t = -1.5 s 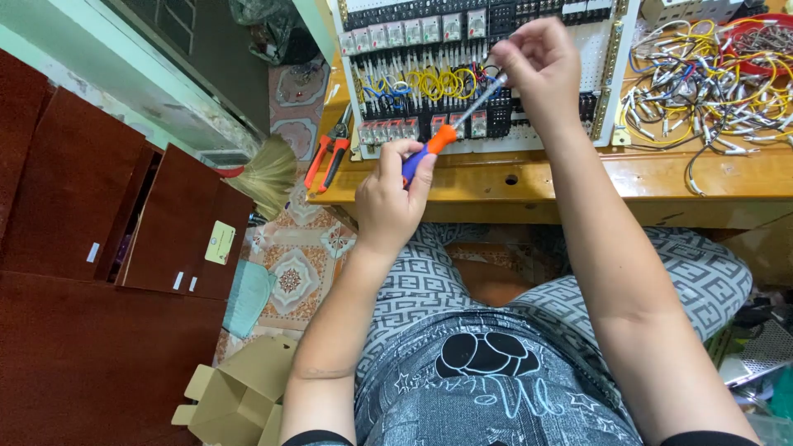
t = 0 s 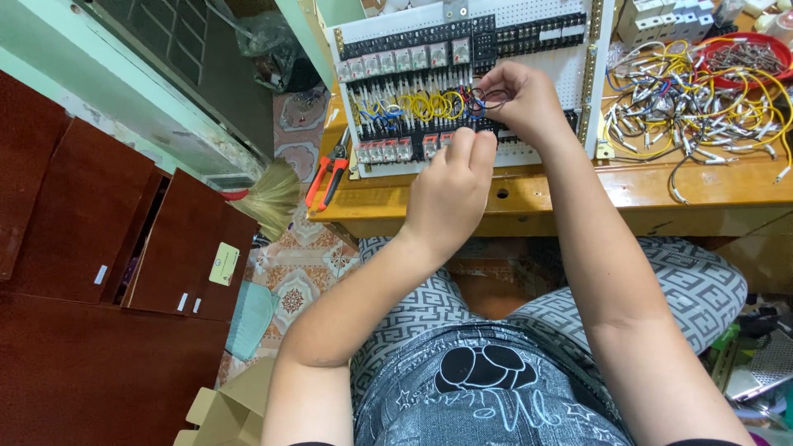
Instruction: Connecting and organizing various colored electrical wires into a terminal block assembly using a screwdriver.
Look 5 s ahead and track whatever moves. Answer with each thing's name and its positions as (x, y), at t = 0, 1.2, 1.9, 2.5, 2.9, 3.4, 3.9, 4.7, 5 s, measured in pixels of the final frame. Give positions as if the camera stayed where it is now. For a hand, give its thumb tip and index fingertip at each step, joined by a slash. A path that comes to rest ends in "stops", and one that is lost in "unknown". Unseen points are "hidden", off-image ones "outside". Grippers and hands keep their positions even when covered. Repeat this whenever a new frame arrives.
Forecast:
orange and blue screwdriver: hidden hidden (457, 155) (450, 84) (445, 117) (440, 153) (436, 183) (393, 158) (437, 82)
short black wire: (493, 94) (487, 86) (500, 161) (483, 170) (483, 171) (480, 173) (546, 154) hidden hidden
left hand: (479, 157)/(482, 134) (482, 145)/(469, 106) (465, 166)/(448, 145) (450, 93)/(436, 75) (466, 86)/(482, 34) (479, 60)/(459, 41) (396, 180)/(411, 179) (370, 174)/(358, 159) (439, 113)/(422, 80)
right hand: (484, 105)/(481, 91) (509, 72)/(528, 63) (501, 186)/(508, 181) (489, 196)/(495, 197) (489, 194)/(495, 198) (490, 200)/(498, 205) (531, 171)/(535, 180) (659, 71)/(700, 24) (544, 87)/(547, 73)

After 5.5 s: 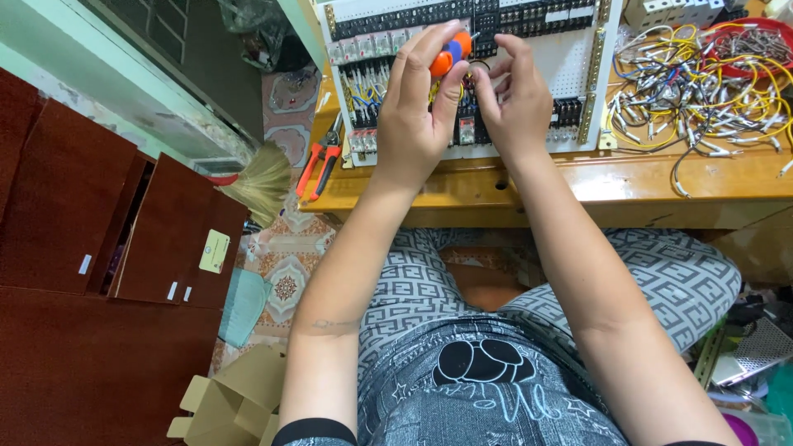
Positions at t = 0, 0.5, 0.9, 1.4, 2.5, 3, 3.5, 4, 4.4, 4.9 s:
orange and blue screwdriver: (457, 48) (463, 56) (464, 56) (475, 51) (467, 29) (465, 44) (475, 53) (469, 53) (474, 46) (475, 52)
left hand: (470, 71)/(454, 27) (474, 76)/(464, 30) (475, 75)/(463, 30) (476, 68)/(477, 6) (470, 58)/(494, 6) (484, 63)/(497, 25) (489, 64)/(512, 31) (491, 69)/(503, 38) (508, 71)/(496, 10) (466, 65)/(477, 3)
right hand: (478, 70)/(498, 37) (485, 75)/(499, 44) (485, 77)/(496, 46) (486, 77)/(494, 49) (484, 80)/(491, 53) (479, 77)/(486, 62) (483, 79)/(489, 61) (488, 78)/(492, 56) (487, 86)/(493, 53) (476, 80)/(493, 30)

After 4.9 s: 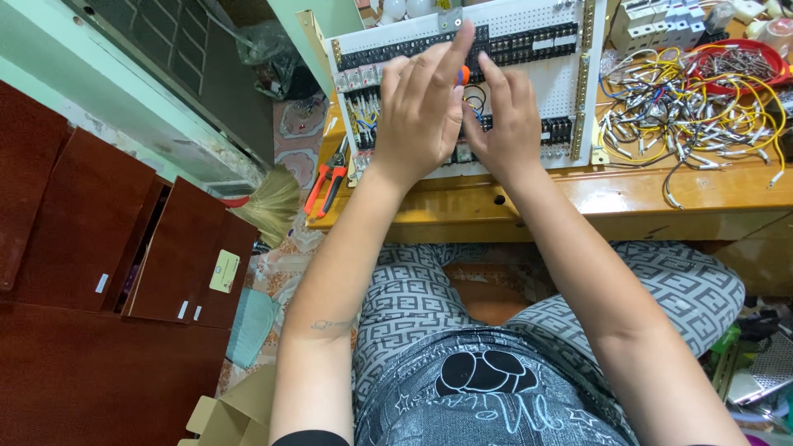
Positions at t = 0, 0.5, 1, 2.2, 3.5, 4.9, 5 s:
orange and blue screwdriver: (465, 76) (458, 80) (471, 90) (476, 83) (484, 68) (477, 65) (478, 62)
left hand: (457, 88)/(463, 34) (482, 89)/(474, 45) (462, 124)/(463, 55) (435, 60)/(426, 41) (501, 74)/(496, 35) (499, 82)/(506, 51) (497, 77)/(506, 40)
right hand: (469, 101)/(483, 56) (464, 96)/(458, 63) (474, 98)/(460, 63) (474, 96)/(455, 58) (483, 74)/(489, 67) (481, 84)/(486, 55) (486, 83)/(490, 43)

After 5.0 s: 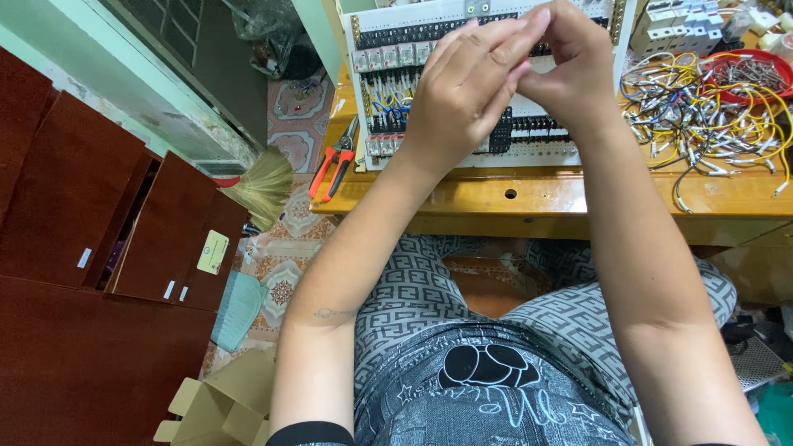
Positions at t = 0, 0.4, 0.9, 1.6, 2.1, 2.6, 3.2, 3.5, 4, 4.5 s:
orange and blue screwdriver: (505, 49) (511, 41) (523, 48) (520, 53) (510, 60) (501, 76) (557, 38) (546, 43) (521, 61) (528, 53)
left hand: (524, 66)/(543, 25) (527, 66)/(541, 29) (521, 62)/(539, 22) (514, 76)/(530, 34) (512, 75)/(527, 28) (519, 77)/(525, 38) (476, 121)/(474, 103) (478, 127)/(477, 114) (528, 87)/(512, 44) (536, 74)/(534, 29)
right hand: (508, 72)/(518, 30) (506, 69)/(522, 34) (512, 63)/(518, 42) (511, 76)/(508, 56) (509, 69)/(505, 59) (489, 76)/(501, 65) (523, 55)/(539, 18) (521, 55)/(525, 26) (508, 70)/(515, 60) (511, 72)/(506, 55)

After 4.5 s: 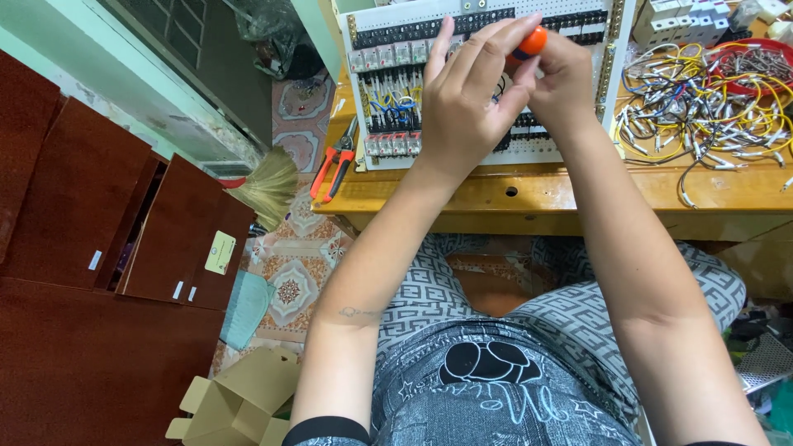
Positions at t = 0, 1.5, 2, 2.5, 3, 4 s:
orange and blue screwdriver: (528, 45) (518, 58) (515, 51) (523, 58) (531, 65) (535, 59)
left hand: (536, 66)/(532, 21) (535, 66)/(541, 20) (531, 58)/(537, 12) (537, 61)/(542, 40) (548, 73)/(552, 43) (552, 67)/(561, 35)
right hand: (512, 65)/(507, 47) (523, 62)/(512, 54) (522, 57)/(514, 50) (521, 57)/(518, 41) (512, 63)/(519, 56) (528, 59)/(531, 55)

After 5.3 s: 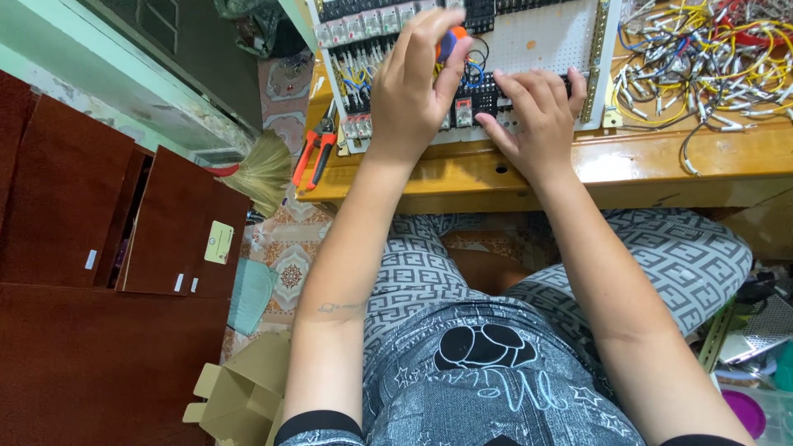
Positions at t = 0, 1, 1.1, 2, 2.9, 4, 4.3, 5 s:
orange and blue screwdriver: (452, 42) (471, 31) (471, 32) (471, 33) (463, 42) (480, 26) (477, 29) (470, 36)
left hand: (473, 46)/(456, 14) (497, 29)/(472, 16) (486, 23)/outside (479, 35)/outside (471, 39)/(462, 26) (472, 43)/outside (494, 18)/outside (465, 54)/(482, 11)

